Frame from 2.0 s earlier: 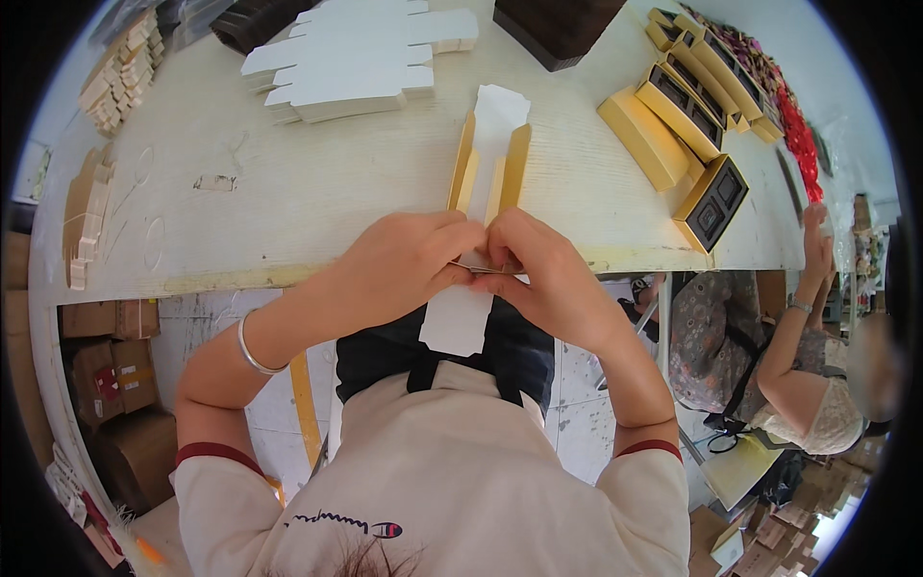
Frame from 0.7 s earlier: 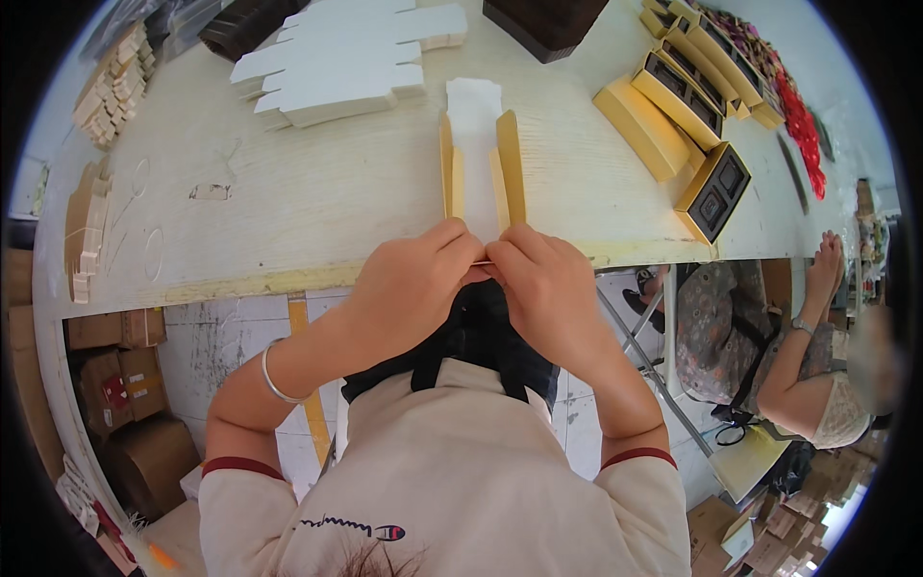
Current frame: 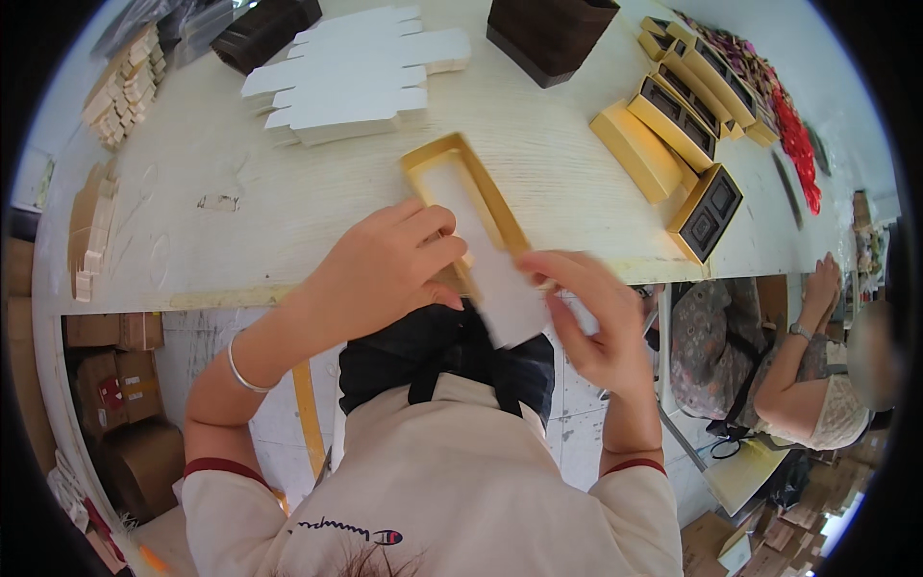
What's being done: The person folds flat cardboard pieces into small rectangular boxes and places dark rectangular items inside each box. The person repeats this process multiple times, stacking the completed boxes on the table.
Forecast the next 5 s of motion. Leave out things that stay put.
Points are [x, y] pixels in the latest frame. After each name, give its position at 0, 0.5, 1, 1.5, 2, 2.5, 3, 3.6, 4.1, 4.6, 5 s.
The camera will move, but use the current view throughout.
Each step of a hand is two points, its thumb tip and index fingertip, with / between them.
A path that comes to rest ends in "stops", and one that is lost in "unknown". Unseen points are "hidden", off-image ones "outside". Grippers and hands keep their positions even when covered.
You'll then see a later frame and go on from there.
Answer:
gold and white cardboard box: [467, 216] [466, 225] [459, 212] [471, 216] [469, 213] [472, 207] [480, 255] [486, 236] [499, 256] [488, 258] [495, 254]
dark brown plastic tray insert: hidden hidden hidden hidden hidden hidden hidden outside [549, 260] [528, 259] [495, 242]
left hand: [444, 307]/[460, 256] [431, 300]/[431, 273] [460, 284]/[461, 274] [450, 268]/[459, 236] [455, 285]/[450, 278] [446, 278]/[458, 265] [444, 282]/[489, 198] [444, 281]/[447, 192] [463, 297]/[479, 193] [450, 292]/[476, 190] [440, 280]/[478, 200]
right hand: [527, 306]/[520, 259] [512, 295]/[505, 269] [515, 302]/[489, 264] [486, 290]/[490, 264] [486, 292]/[482, 278] [489, 297]/[480, 256] [558, 287]/[540, 259] [579, 5]/[597, 5] [609, 217]/[604, 245] [575, 315]/[577, 237] [543, 301]/[542, 225]

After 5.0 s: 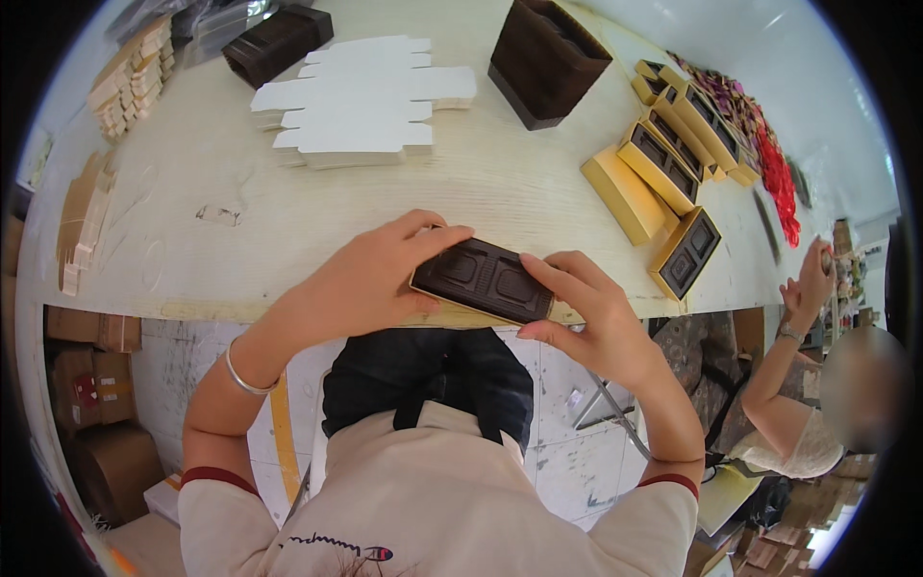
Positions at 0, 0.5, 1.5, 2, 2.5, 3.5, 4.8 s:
gold and white cardboard box: [482, 288] [458, 288] [727, 110] [701, 125] stops
dark brown plastic tray insert: [483, 277] [464, 284] [738, 104] [712, 119] stops
gold and white cardboard box: [359, 95] [359, 95] [359, 95] [359, 95] [359, 84] [476, 266] [475, 281]
left hand: [429, 312]/[469, 237] [445, 337]/[470, 224] [487, 448]/[507, 418] outside [347, 318]/[371, 301] [450, 326]/[444, 317] [445, 252]/[462, 239]
right hand: [527, 335]/[529, 264] [512, 342]/[501, 297] [745, 147]/[754, 125] [500, 134]/[499, 94] [405, 134]/[406, 120] [502, 341]/[498, 313] [493, 316]/[503, 299]

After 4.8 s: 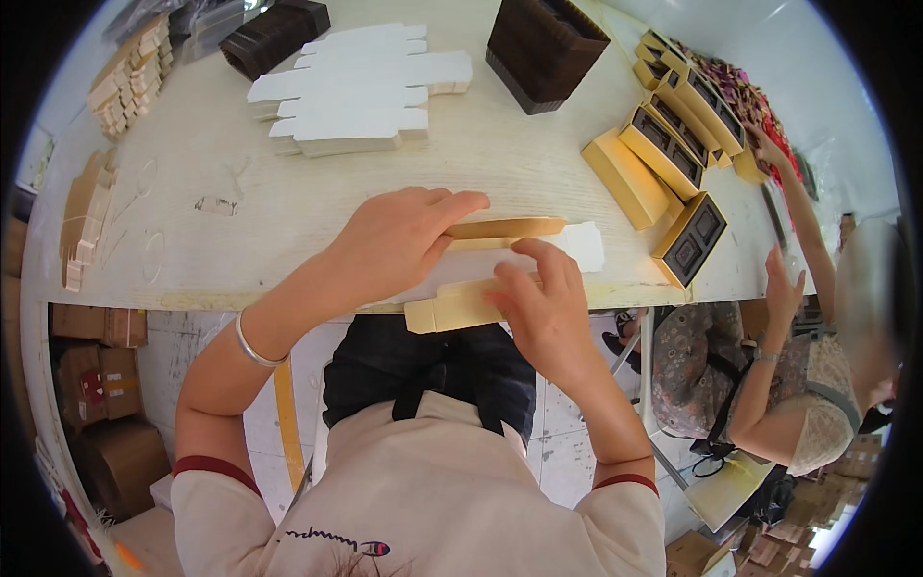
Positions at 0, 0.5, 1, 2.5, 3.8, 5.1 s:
gold and white cardboard box: [473, 265] [495, 258] [474, 267] [470, 244] [448, 249] [467, 254]
left hand: [443, 237]/[460, 224] [455, 287]/[454, 266] [414, 344]/[434, 295] [460, 343]/[455, 277] [438, 327]/[445, 285] [464, 338]/[479, 275]
right hand: [493, 302]/[502, 285] [482, 296]/[482, 279] [474, 323]/[476, 292] [474, 322]/[473, 289] [505, 316]/[495, 274] [483, 329]/[484, 316]

